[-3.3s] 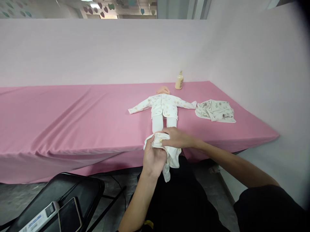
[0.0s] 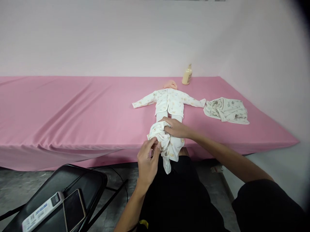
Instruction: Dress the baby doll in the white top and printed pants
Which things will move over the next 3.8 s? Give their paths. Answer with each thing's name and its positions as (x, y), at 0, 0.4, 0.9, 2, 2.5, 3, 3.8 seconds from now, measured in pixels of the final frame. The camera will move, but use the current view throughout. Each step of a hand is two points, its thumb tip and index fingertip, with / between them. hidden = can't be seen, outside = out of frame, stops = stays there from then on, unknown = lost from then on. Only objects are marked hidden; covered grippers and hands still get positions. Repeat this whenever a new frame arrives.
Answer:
white printed baby pants: (165, 140) (166, 141) (164, 144) (165, 144) (172, 147) (176, 148) (175, 151)
left hand: (161, 146)/(158, 138) (157, 146)/(160, 134) (157, 146)/(165, 137) (154, 135)/(152, 125) (170, 141)/(177, 132) (185, 135)/(178, 134) (189, 143)/(178, 143)

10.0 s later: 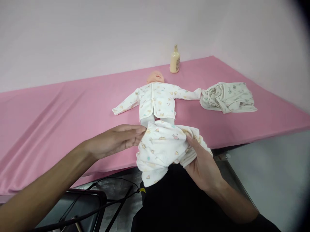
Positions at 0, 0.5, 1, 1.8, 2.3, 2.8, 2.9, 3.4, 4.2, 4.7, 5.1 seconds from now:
white printed baby pants: (163, 148) (162, 157) (162, 169) (166, 170) (167, 164) (167, 159) (167, 158) (169, 158) (166, 151) (161, 144) (162, 146)
left hand: (146, 134)/(154, 141) (152, 159)/(146, 159) (162, 135)/(177, 136) (171, 132)/(181, 125) (166, 137)/(176, 136) (165, 137)/(179, 131) (164, 140)/(172, 128) (176, 156)/(176, 145) (166, 130)/(165, 123) (160, 120)/(162, 112) (161, 122)/(159, 118)
right hand: (187, 135)/(180, 127) (163, 142)/(155, 138) (169, 166)/(170, 169) (181, 163)/(176, 167) unknown

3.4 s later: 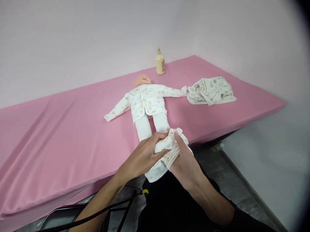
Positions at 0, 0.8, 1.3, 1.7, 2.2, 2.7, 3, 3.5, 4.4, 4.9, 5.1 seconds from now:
white printed baby pants: (164, 153) (161, 147) (156, 142) (156, 144) stops
left hand: (168, 149)/(167, 140) (157, 128)/(156, 122) (151, 120)/(152, 112) (152, 121)/(150, 118) (139, 145)/(140, 138) (143, 138)/(143, 140) (127, 127)/(125, 131) (135, 128)/(136, 126) (131, 124)/(131, 126) (132, 118)/(131, 115) (133, 119)/(131, 109)
right hand: (175, 132)/(163, 129) (168, 149)/(168, 130) (189, 167)/(180, 159) (170, 133)/(167, 130) (167, 122)/(166, 123) (167, 123)/(167, 124) (170, 124)/(171, 126) (169, 116)/(167, 121) (164, 115)/(166, 115) (164, 113)/(165, 113) (165, 116)/(164, 113)

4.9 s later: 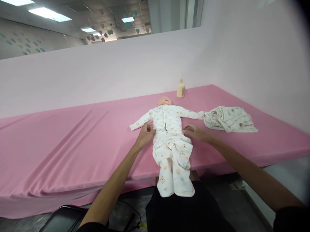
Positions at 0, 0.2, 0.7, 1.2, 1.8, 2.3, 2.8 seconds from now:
white long-sleeved baby top: (167, 118) (167, 118) (167, 114) (167, 111) (167, 108) stops
left hand: (154, 131)/(154, 128) (156, 132)/(154, 124) (147, 119)/(150, 118) (154, 113)/(154, 114) (151, 107)/(152, 110) (152, 121)/(152, 122) (155, 139)/(154, 138)
right hand: (183, 131)/(184, 132) (183, 134)/(182, 131) (186, 119)/(186, 120) (182, 115)/(183, 117) (174, 104)/(177, 108) (181, 115)/(182, 118) (183, 138)/(185, 138)

